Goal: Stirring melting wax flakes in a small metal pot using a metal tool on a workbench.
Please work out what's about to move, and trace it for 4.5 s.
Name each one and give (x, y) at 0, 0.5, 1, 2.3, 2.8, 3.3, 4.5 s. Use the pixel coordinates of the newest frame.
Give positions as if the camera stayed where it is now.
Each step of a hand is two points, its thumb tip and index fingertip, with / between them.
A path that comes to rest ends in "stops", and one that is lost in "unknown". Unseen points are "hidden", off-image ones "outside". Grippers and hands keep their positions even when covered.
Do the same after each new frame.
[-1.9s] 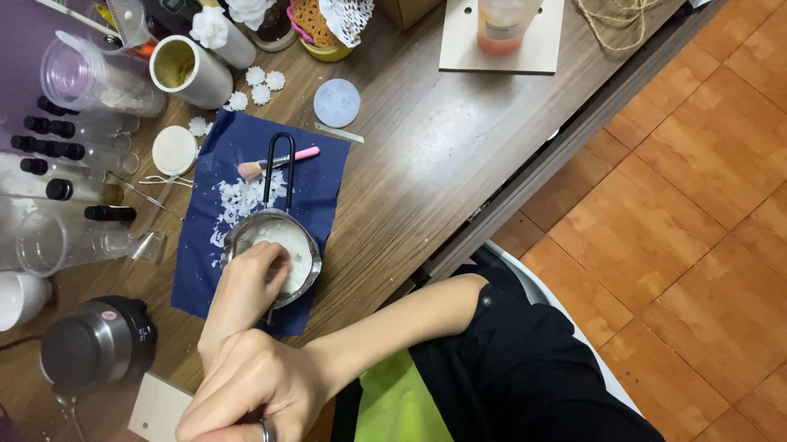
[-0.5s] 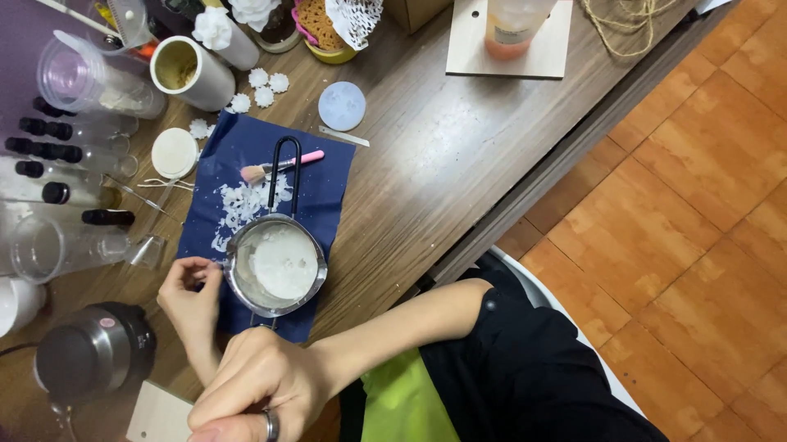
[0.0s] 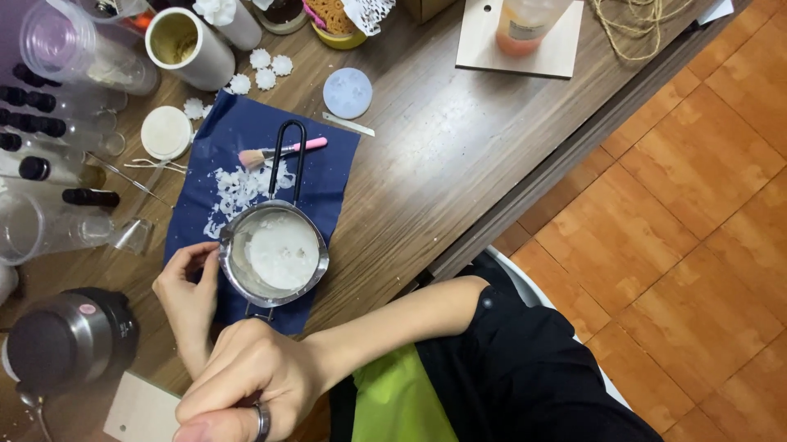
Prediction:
left hand: (212, 252)/(218, 246) (212, 245)/(215, 244) (168, 262)/(178, 259) (211, 256)/(214, 259) (202, 251)/(219, 267) (215, 248)/(223, 274) (231, 263)/(234, 274)
right hand: (187, 431)/(229, 423) (129, 408)/(204, 395) (78, 277)/(140, 299) (82, 266)/(106, 299) (145, 259)/(189, 240) (195, 235)/(191, 236) (175, 279)/(189, 268)

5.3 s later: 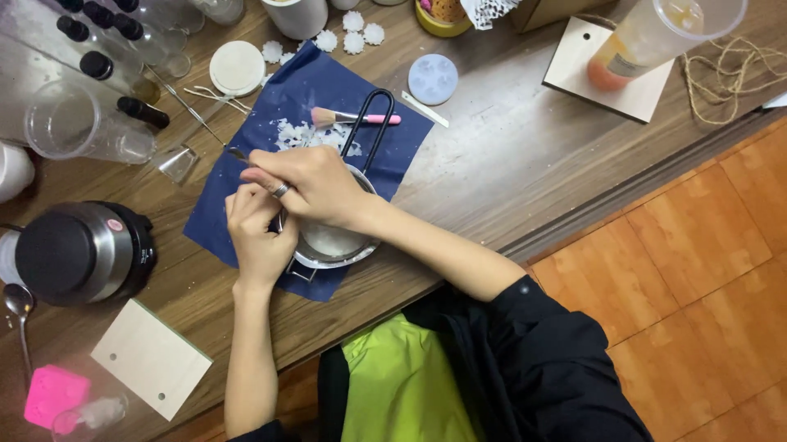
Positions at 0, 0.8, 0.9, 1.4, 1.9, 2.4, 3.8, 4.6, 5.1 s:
thin metal stirring tool: (273, 176) (273, 154) (275, 155) (280, 162) (276, 160) (279, 158) (283, 159) (295, 161) (296, 158)
left hand: (293, 201)/(289, 209) (296, 199)/(293, 200) (299, 202)/(296, 199) (305, 205)/(295, 202) (305, 208)/(298, 203) (303, 208)/(302, 204) (308, 207)/(305, 200) (237, 152)/(267, 130) (246, 151)/(273, 136)
right hand: (250, 174)/(257, 180) (257, 147)/(271, 167) (256, 147)/(268, 168) (261, 150)/(280, 177) (266, 153)/(275, 176) (271, 146)/(274, 175) (272, 154)/(288, 179) (282, 148)/(302, 177) (279, 152)/(301, 177)

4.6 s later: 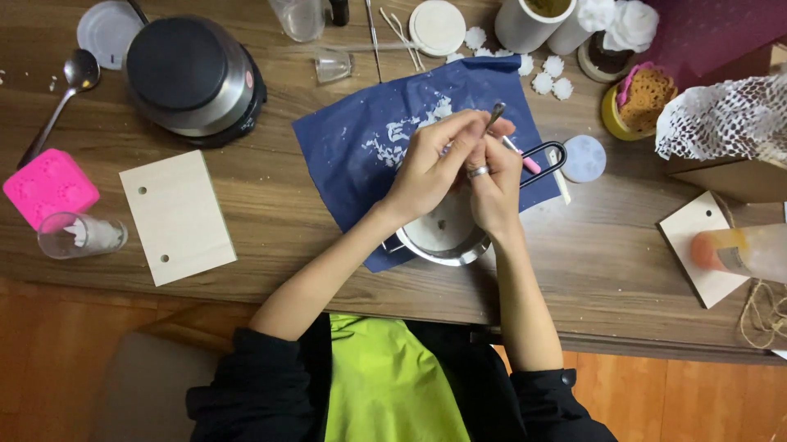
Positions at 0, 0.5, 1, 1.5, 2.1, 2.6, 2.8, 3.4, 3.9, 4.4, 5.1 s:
thin metal stirring tool: (472, 152) (475, 151) (471, 147) (462, 140) (452, 154) (478, 161) (473, 160) (493, 155) (494, 153) (477, 159) (487, 156)
left hand: (480, 123)/(509, 123) (478, 126)/(501, 129) (476, 119)/(489, 141) (470, 120)/(475, 135) (460, 134)/(486, 137) (476, 146)/(494, 124) (487, 152)/(497, 135) (492, 151)/(495, 126) (490, 151)/(493, 122) (486, 152)/(493, 133) (488, 153)/(502, 134)
right hand: (476, 136)/(461, 167) (470, 137)/(460, 167) (461, 143)/(454, 162) (459, 139)/(462, 168) (442, 165)/(434, 163) (480, 153)/(473, 166) (476, 158)/(471, 170) (499, 147)/(479, 160) (500, 148)/(481, 160) (484, 155)/(473, 166) (493, 155)/(485, 169)

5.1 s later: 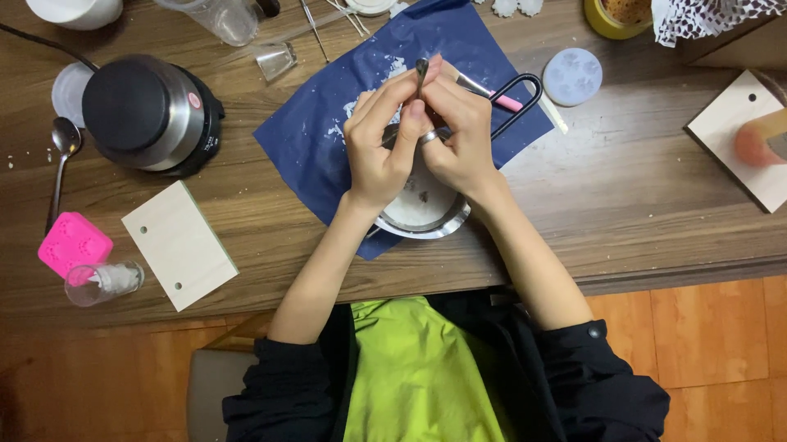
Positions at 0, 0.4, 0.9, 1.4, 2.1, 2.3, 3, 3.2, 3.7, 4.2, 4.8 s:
thin metal stirring tool: (418, 108) (418, 115) (445, 104) (444, 111) (425, 125) (422, 116) (418, 104) (417, 103) (410, 93) (404, 84) (401, 81)
left hand: (416, 104)/(430, 77) (420, 103)/(433, 94) (440, 104)/(445, 83) (445, 112)/(448, 83) (431, 111)/(452, 81) (425, 99)/(448, 88) (420, 81)/(437, 76) (419, 78)/(435, 76) (423, 71)/(433, 76) (434, 74)/(431, 28) (431, 78)/(433, 59)
right hand: (422, 105)/(424, 122) (419, 111)/(414, 129) (440, 100)/(441, 120) (441, 104)/(437, 126) (431, 117)/(425, 135) (426, 111)/(435, 133) (416, 97)/(433, 122) (410, 100)/(425, 120) (405, 103)/(410, 112) (396, 93)/(422, 26) (401, 97)/(402, 48)

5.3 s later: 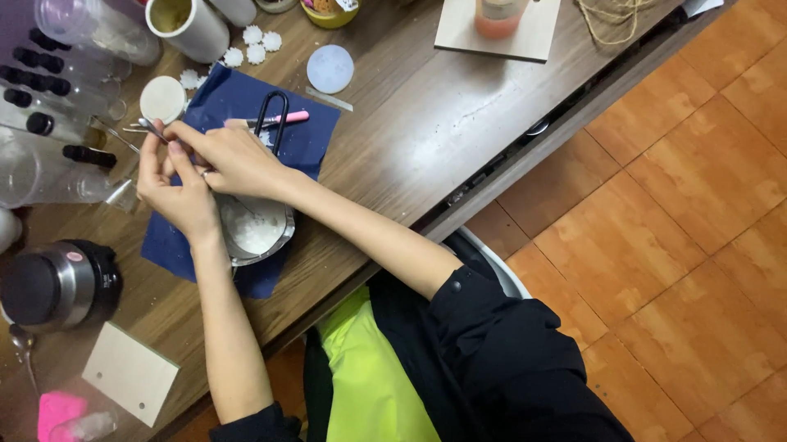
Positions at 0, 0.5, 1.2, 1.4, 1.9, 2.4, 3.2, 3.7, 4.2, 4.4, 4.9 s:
thin metal stirring tool: (184, 153) (184, 155) (183, 156) (182, 157) (182, 156) (193, 159) (209, 175) (204, 177) stops
left hand: (172, 143)/(159, 124) (171, 145)/(162, 134) (171, 147)/(166, 135) (171, 148)/(165, 137) (180, 143)/(157, 151) (183, 140)/(174, 161) (180, 142)/(178, 159) (171, 143)/(177, 158) (171, 145)/(178, 155) stops
right hand: (198, 163)/(168, 141) (208, 165)/(159, 134) (200, 165)/(162, 142) (204, 165)/(158, 136) (210, 170)/(165, 149) (209, 165)/(176, 148) (205, 166)/(186, 148) (204, 164)/(177, 143) (197, 168)/(176, 147) (203, 169)/(171, 148) (204, 172)/(170, 149)

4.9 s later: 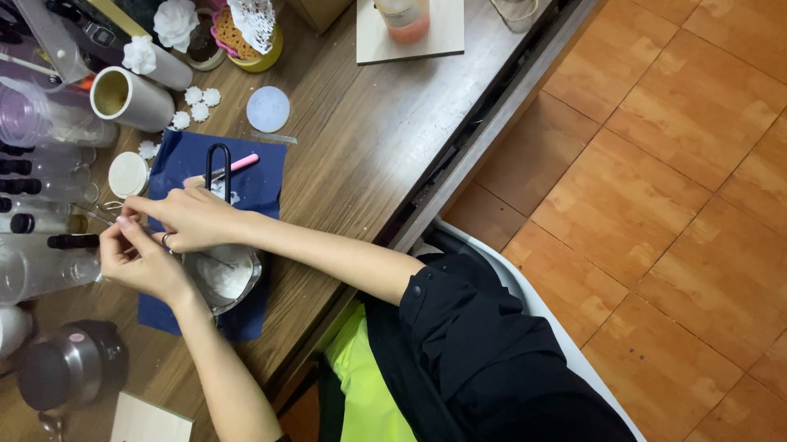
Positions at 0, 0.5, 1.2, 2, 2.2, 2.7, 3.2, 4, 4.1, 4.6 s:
thin metal stirring tool: (171, 238) (173, 242) (191, 251) (174, 265) (170, 265) (141, 242) (141, 252) (141, 260) (139, 257) (132, 260)
left hand: (122, 217)/(135, 218) (123, 219)/(134, 226) (114, 227)/(126, 242) (91, 245)/(113, 248) (90, 247)/(113, 250) (103, 262)/(103, 251) (149, 268)/(147, 260) (163, 266)/(159, 264) (168, 266)/(165, 266) (203, 276)/(206, 283)
right hand: (167, 229)/(130, 217) (169, 235)/(135, 222) (178, 244)/(143, 230) (144, 254)/(156, 255) (144, 254)/(163, 253) (131, 248)/(157, 243) (126, 258)/(149, 248) (118, 266)/(128, 262) (119, 263)/(129, 258) (127, 263)/(110, 260)

